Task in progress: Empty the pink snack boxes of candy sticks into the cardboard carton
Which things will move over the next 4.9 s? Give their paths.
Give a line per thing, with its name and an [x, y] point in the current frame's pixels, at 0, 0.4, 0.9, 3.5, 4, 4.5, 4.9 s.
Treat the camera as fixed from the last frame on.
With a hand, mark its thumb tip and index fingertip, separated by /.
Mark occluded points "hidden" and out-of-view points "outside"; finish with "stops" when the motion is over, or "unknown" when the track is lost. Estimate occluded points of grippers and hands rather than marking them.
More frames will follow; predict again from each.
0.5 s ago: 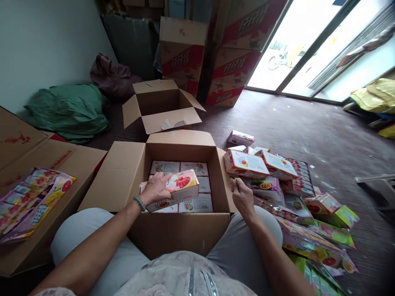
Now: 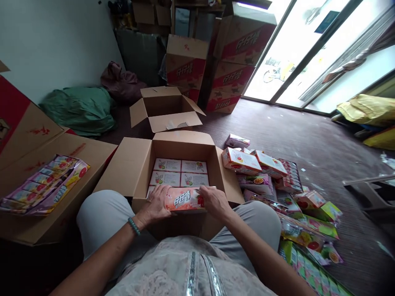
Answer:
orange-pink snack box: [179, 200] [189, 201] [185, 190] [260, 163] stops
green and pink snack box: [165, 178] [165, 178] [165, 178] [168, 178] [171, 172] [184, 178] [195, 192]
small cutting blade: [235, 177] [240, 183] [247, 190] [242, 153] [237, 153] [229, 166] [226, 171]
left hand: [178, 214]/[173, 188] [177, 211]/[172, 191] [176, 193]/[170, 180] [164, 165]/[155, 171] [182, 165]/[167, 162] [181, 179]/[169, 166] [183, 206]/[173, 186]
right hand: [201, 194]/[200, 196] [183, 199]/[182, 201] [249, 195]/[244, 199] [239, 153]/[237, 159] [236, 154]/[234, 160] [231, 165]/[228, 171] [190, 197]/[188, 197]

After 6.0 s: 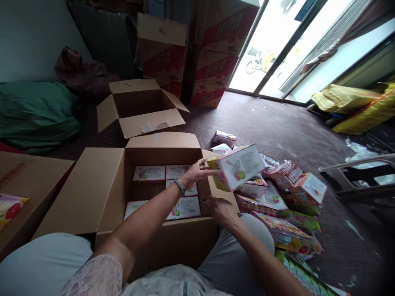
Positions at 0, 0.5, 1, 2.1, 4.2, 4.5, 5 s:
green and pink snack box: [238, 168] [229, 174] stops
green and pink snack box: [188, 189] [188, 189] hidden [183, 219] [271, 165] stops
green and pink snack box: [183, 208] [183, 208] [183, 208] hidden hidden [183, 202] [170, 214]
small cutting blade: [206, 200] [211, 176] [207, 176] hidden [207, 170] [209, 166] hidden
right hand: [210, 202]/[210, 206] [211, 176]/[214, 184] [208, 175]/[210, 182] [160, 237]/[160, 235] [208, 169]/[209, 176] [209, 167]/[209, 174] [176, 228]/[174, 228]

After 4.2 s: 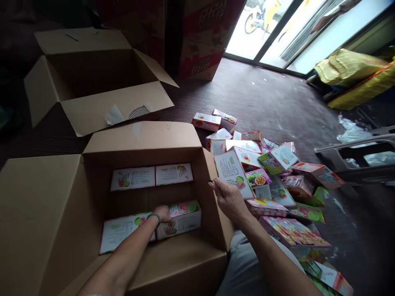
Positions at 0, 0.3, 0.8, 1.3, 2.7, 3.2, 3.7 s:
green and pink snack box: hidden [178, 208] [161, 239] [168, 229] [273, 159] stops
green and pink snack box: [127, 233] [127, 233] [127, 233] [127, 233] [127, 233] [137, 228] hidden
small cutting blade: [211, 183] [215, 182] hidden hidden [221, 211] [196, 191] [188, 193]
right hand: [213, 183]/[214, 193] [216, 185]/[215, 193] outside outside [225, 213]/[223, 218] [196, 190]/[202, 198] [189, 191]/[193, 199]

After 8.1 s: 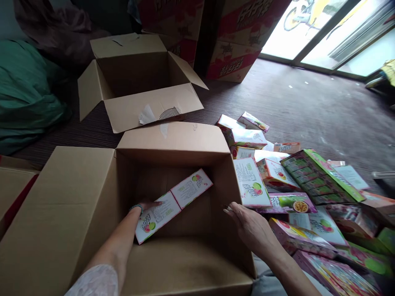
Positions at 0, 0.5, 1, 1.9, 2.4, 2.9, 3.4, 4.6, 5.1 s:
green and pink snack box: [157, 217] [157, 219] [157, 223] outside outside outside outside [202, 228] [191, 236]
small cutting blade: [227, 211] [224, 210] [229, 204] hidden hidden hidden outside [287, 235] [251, 217]
right hand: [232, 209]/[233, 218] [226, 208]/[230, 216] [231, 205]/[231, 213] outside outside outside outside [292, 241]/[286, 254] [252, 218]/[253, 231]

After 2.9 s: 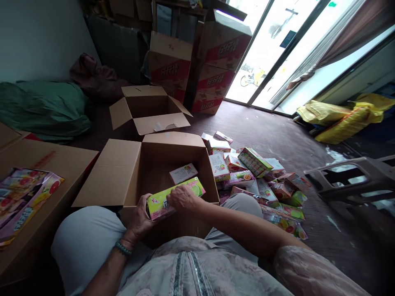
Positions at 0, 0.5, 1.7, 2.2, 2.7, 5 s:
green and pink snack box: [175, 198] [177, 199] [192, 184] [186, 194] [186, 194] hidden
green and pink snack box: [183, 173] [183, 173] [183, 173] [186, 171] [187, 166] [171, 204]
small cutting blade: hidden [208, 191] [224, 164] [214, 166] [211, 164] [173, 192]
left hand: [163, 213]/[152, 196] [162, 213]/[154, 197] [183, 191]/[179, 179] [182, 184]/[176, 170] [180, 167]/[179, 166] [172, 222]/[162, 194]
right hand: [174, 199]/[174, 201] [209, 189]/[213, 194] [225, 164]/[225, 171] [214, 165]/[215, 171] [212, 163]/[212, 169] [168, 189]/[173, 189]

